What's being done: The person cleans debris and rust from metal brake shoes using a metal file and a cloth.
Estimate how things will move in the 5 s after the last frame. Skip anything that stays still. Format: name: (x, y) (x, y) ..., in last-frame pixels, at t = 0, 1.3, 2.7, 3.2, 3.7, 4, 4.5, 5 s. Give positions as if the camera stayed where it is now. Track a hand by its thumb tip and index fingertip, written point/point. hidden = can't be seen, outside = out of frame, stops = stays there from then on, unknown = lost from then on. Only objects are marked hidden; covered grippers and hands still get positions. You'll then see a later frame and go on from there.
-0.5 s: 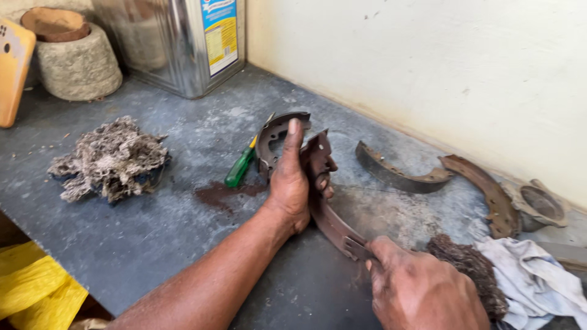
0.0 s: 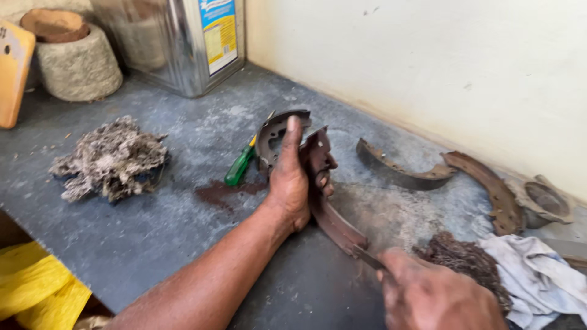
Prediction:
flat metal file: (370, 258) (365, 247) (369, 256) (367, 248) (371, 258) (369, 258) (362, 247) (369, 253)
right hand: (395, 280)/(388, 277) (386, 270)/(384, 259) (386, 277)/(379, 245) (393, 274)/(386, 258) (387, 278)/(386, 264) (378, 271)/(373, 250) (382, 271)/(377, 256) (387, 271)/(381, 258)

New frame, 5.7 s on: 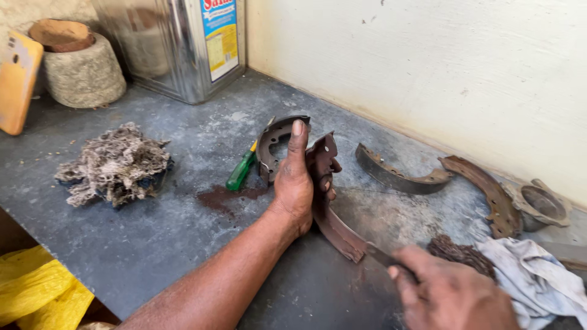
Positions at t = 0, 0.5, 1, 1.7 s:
flat metal file: (383, 258) (373, 253) stops
right hand: (399, 276)/(399, 274) (396, 281)/(389, 274) (398, 272)/(393, 268) (387, 270)/(389, 261)

